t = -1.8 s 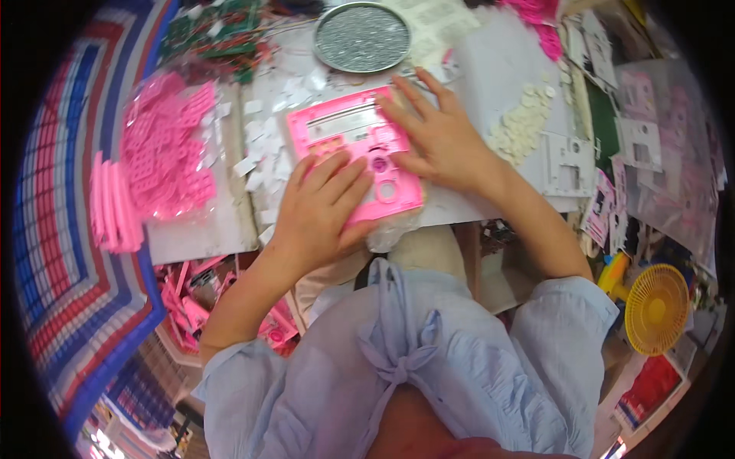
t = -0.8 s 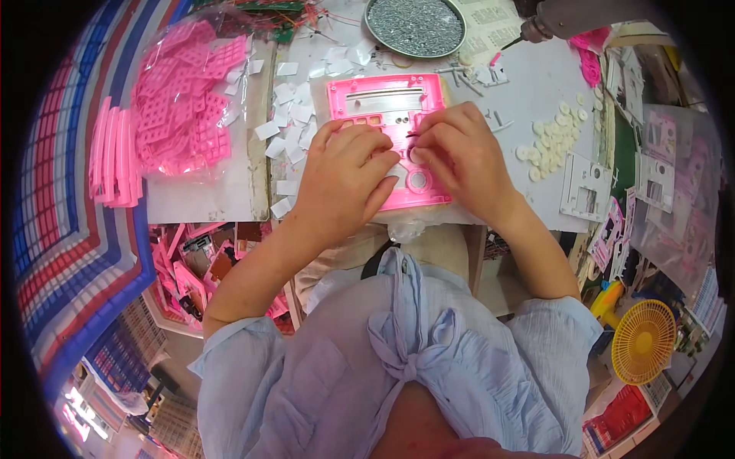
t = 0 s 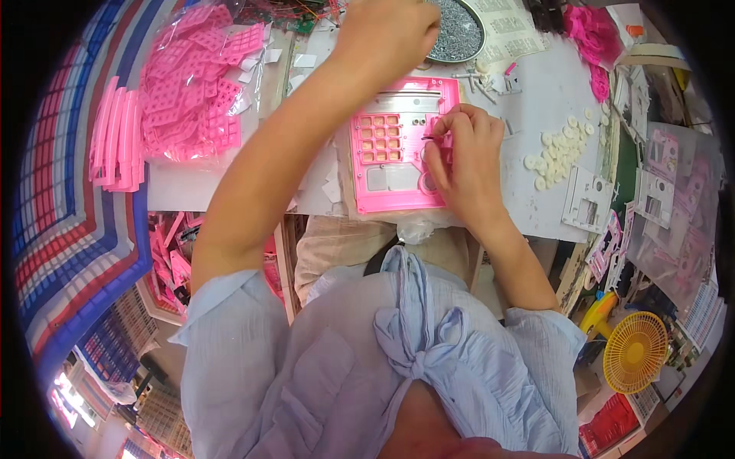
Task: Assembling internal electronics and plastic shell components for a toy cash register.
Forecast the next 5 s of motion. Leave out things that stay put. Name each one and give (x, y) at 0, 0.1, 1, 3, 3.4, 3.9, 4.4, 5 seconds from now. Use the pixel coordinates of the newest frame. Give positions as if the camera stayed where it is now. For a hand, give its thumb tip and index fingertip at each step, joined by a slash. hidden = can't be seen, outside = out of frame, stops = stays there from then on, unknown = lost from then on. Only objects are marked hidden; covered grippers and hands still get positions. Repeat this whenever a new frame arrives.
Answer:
gray electric screwdriver: hidden hidden (635, 135) (656, 136) (656, 124) hidden hidden hidden
brown circuit board with wires: hidden hidden hidden hidden outside outside (433, 44) (313, 50)
left hand: (433, 28)/(429, 32) (434, 22)/(427, 24) (438, 155)/(440, 149) outside outside outside (252, 49)/(256, 13) (244, 59)/(247, 39)
right hand: (432, 146)/(441, 127) (433, 147)/(443, 125) (605, 132)/(598, 66) (613, 113)/(610, 87) (607, 104)/(604, 80) (587, 150)/(592, 120) (459, 40)/(442, 41) (383, 44)/(388, 0)

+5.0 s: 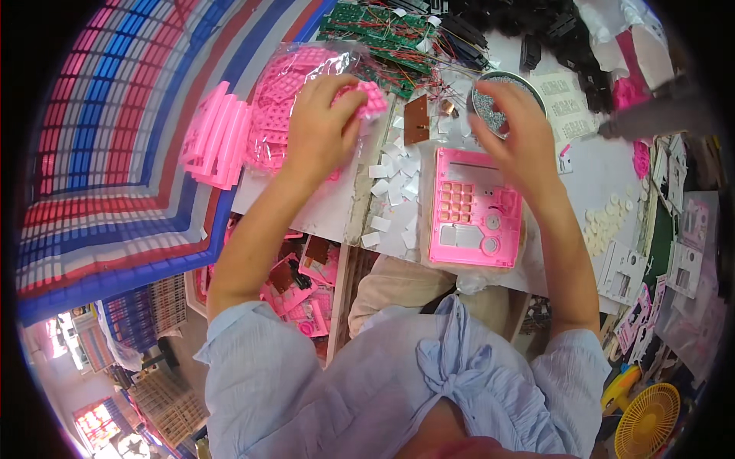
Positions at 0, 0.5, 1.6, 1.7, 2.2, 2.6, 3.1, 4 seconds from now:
brown circuit board with wires: (416, 119) (416, 119) (394, 111) (410, 119) (449, 206) (401, 186) (384, 173) (488, 309)
pink keypad button sheet: (365, 99) (461, 220) (456, 201) stops
left hand: (357, 109)/(363, 94) (408, 206)/(406, 169) (392, 135)/(386, 114) (402, 152)/(401, 131) (434, 225)/(444, 199) (378, 193)/(403, 196) (356, 178)/(398, 166) (454, 305)/(470, 299)
right hand: (470, 124)/(477, 87) (471, 219)/(474, 206) (464, 195)/(458, 162) (458, 177)/(448, 152) (466, 194)/(463, 187) (484, 190)/(472, 183) (431, 211)/(424, 203) (519, 385)/(507, 291)

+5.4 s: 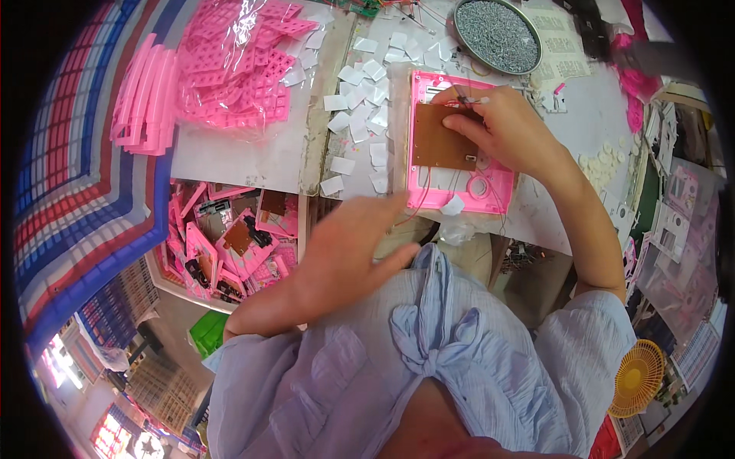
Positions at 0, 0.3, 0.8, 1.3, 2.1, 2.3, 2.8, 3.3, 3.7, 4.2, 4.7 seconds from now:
gray electric screwdriver: (659, 57) (659, 57) (659, 57) (670, 76) (688, 114) (682, 180) (681, 185) (659, 117) (613, 117) (586, 112) (637, 172)
left hand: (400, 246)/(407, 184) (424, 216)/(431, 161) (445, 125)/(441, 102) (481, 37)/(480, 32) (500, 103)/(501, 95) (495, 159)/(502, 150) (511, 101)/(507, 88) (493, 22)/(482, 22) (439, 163)/(439, 153) (440, 166)/(443, 158) (463, 158)/(464, 150)
right hand: (448, 125)/(456, 107) (466, 105)/(476, 57) (436, 181)/(441, 136) (442, 185)/(438, 137) (655, 91)/(645, 31) (656, 178)/(648, 62) (667, 193)/(649, 76) (612, 94)/(615, 50) (520, 94)/(532, 64) (482, 99)/(495, 82) (587, 170)/(578, 99)

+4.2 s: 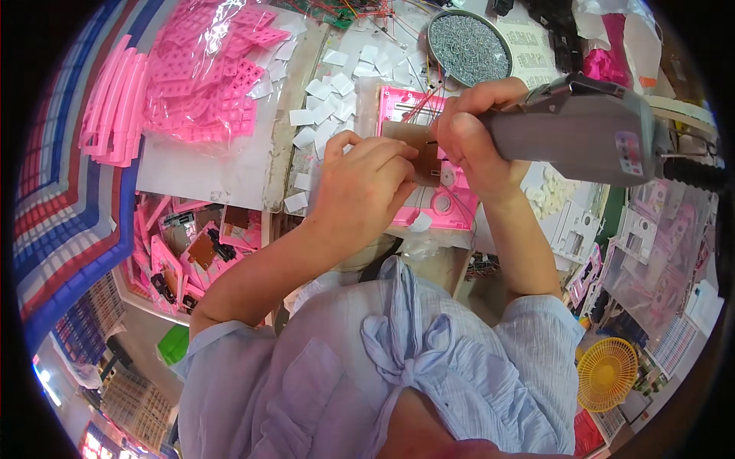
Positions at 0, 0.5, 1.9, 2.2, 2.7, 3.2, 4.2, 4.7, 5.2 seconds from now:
gray electric screwdriver: (554, 131) (602, 193) (545, 197) (560, 186) (578, 194) (525, 113) hidden hidden (580, 66)
left hand: (404, 182)/(407, 174) (427, 174)/(428, 167) (479, 35)/(470, 31) (402, 155)/(407, 148) (393, 181)/(389, 175) (398, 227)/(397, 218) (392, 181)/(391, 174) (397, 174)/(396, 165) (396, 186)/(394, 179)
right hand: (450, 119)/(464, 102) (553, 196)/(548, 124) (424, 186)/(444, 165) (451, 192)/(460, 149) (463, 194)/(475, 137) (386, 108)/(399, 96) (421, 177)/(421, 171) (431, 173)/(431, 163) (429, 177)/(430, 169)

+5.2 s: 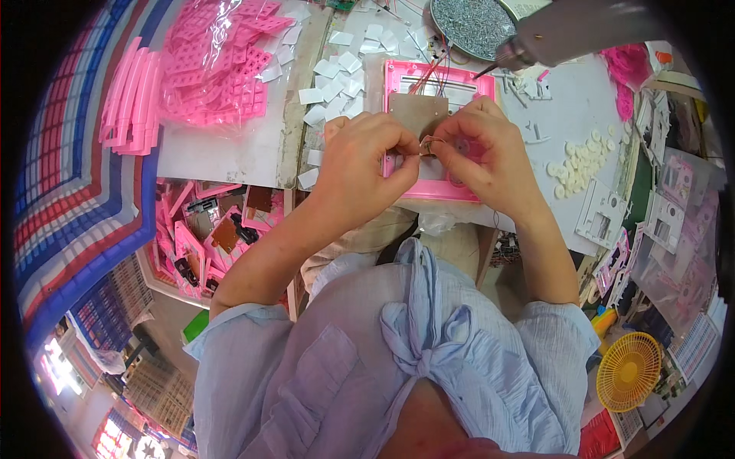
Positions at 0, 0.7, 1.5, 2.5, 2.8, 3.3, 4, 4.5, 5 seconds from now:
left hand: (408, 159)/(406, 151) (428, 162)/(425, 159) (429, 149)/(426, 152) (417, 167)/(410, 157) (418, 159)/(410, 150) (415, 153)/(411, 145) (408, 155)/(399, 148) (411, 141)/(400, 138) (407, 157)/(401, 151)
right hand: (441, 148)/(442, 141) (447, 166)/(453, 155) (433, 180)/(432, 169) (448, 181)/(447, 167) (438, 181)/(438, 167) (433, 173)/(436, 160) (435, 183)/(437, 174) (437, 164)/(440, 156) (428, 184)/(426, 173)

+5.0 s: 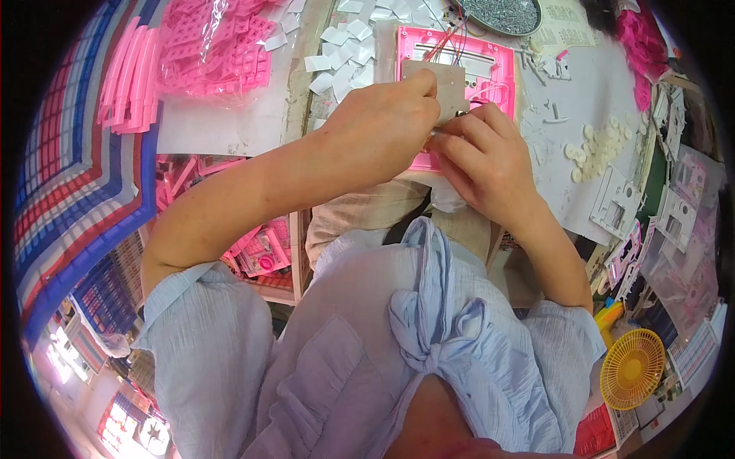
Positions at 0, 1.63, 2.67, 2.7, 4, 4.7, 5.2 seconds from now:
left hand: (420, 128)/(414, 122) (373, 176)/(370, 172) (432, 137)/(444, 136) (437, 139)/(446, 137) (438, 185)/(466, 177) (440, 167)/(471, 152) (437, 41)/(428, 29)
right hand: (442, 157)/(441, 145) (432, 165)/(427, 140) (466, 150)/(474, 126) (468, 148)/(475, 124) (484, 187)/(484, 166) (473, 74)/(486, 76) (472, 53)/(481, 60)

